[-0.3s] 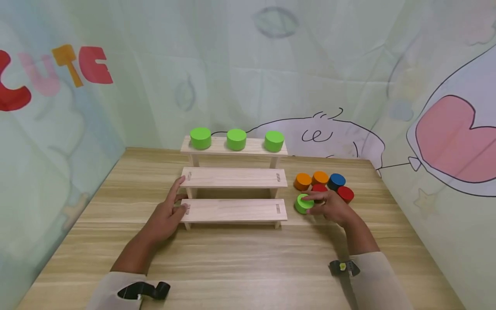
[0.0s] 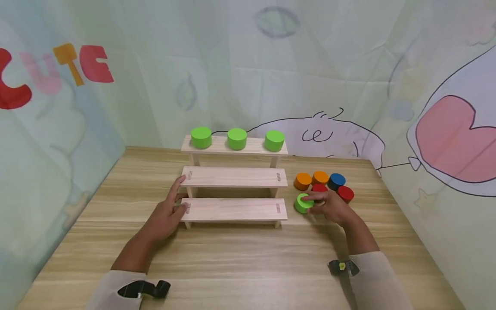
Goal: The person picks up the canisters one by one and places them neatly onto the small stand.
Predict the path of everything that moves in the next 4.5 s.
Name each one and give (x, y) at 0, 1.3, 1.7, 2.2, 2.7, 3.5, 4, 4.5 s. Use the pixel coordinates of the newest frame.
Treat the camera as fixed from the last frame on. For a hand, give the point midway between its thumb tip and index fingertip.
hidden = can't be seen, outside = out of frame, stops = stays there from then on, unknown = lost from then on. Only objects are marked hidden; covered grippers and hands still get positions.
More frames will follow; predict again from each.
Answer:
green round canister: (304, 203) (305, 186) (308, 178) (304, 174) (281, 166) (223, 168) (206, 168) (200, 169)
right hand: (293, 204) (296, 185) (297, 178) (294, 175) (272, 168) (213, 170) (196, 168) (189, 169)

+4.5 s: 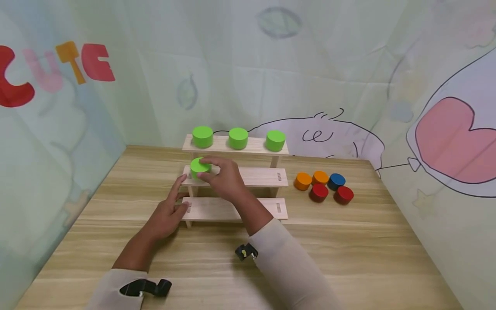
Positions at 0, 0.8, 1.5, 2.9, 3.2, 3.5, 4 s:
right hand: (190, 168) (187, 170) (194, 173) (268, 173) (285, 175) (299, 176) (312, 179)

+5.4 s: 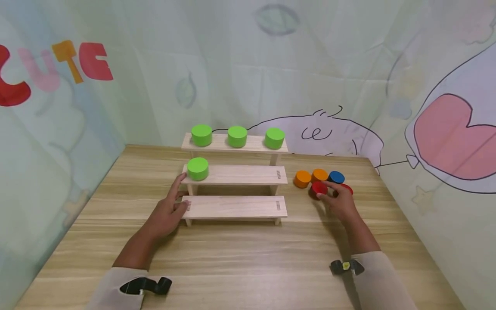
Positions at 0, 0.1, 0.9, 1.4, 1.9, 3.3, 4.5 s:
red round canister: (319, 190) (319, 190) (317, 191) (319, 188) (319, 181) (309, 156) (254, 158)
right hand: (309, 187) (308, 188) (309, 189) (309, 186) (312, 179) (303, 157) (247, 159)

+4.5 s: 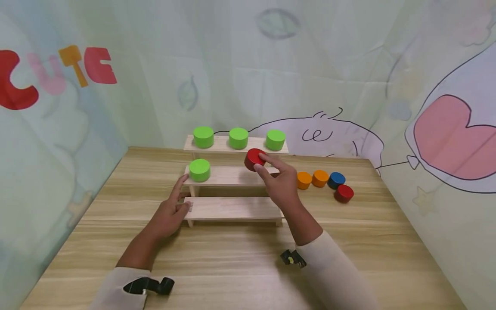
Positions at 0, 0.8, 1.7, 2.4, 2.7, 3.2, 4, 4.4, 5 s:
red round canister: (255, 159) (239, 168) stops
right hand: (248, 160) (232, 166) (230, 170) (237, 172) (243, 176) (271, 178) (308, 177) (317, 177) (330, 182)

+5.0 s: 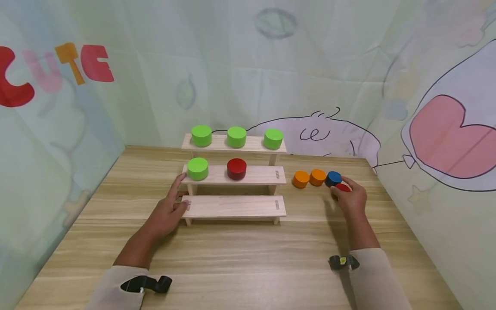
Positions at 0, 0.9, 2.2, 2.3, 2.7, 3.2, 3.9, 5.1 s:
red round canister: (343, 189) (342, 190) (345, 184) (345, 183) (343, 176) (333, 167) (307, 153) (272, 167)
right hand: (327, 181) (330, 188) (336, 178) (337, 177) (336, 171) (328, 163) (299, 151) (262, 165)

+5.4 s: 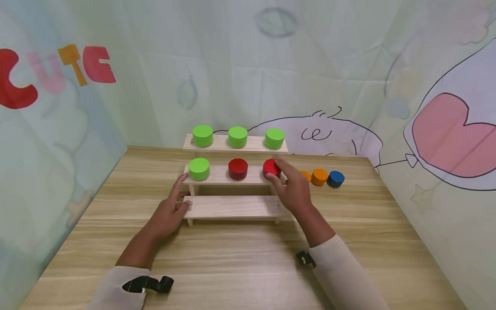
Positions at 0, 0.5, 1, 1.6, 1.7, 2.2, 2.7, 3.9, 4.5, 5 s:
right hand: (262, 166) (261, 167) (266, 167) (286, 161) (289, 160) (292, 163) (290, 170) (291, 177) (291, 176) (293, 169)

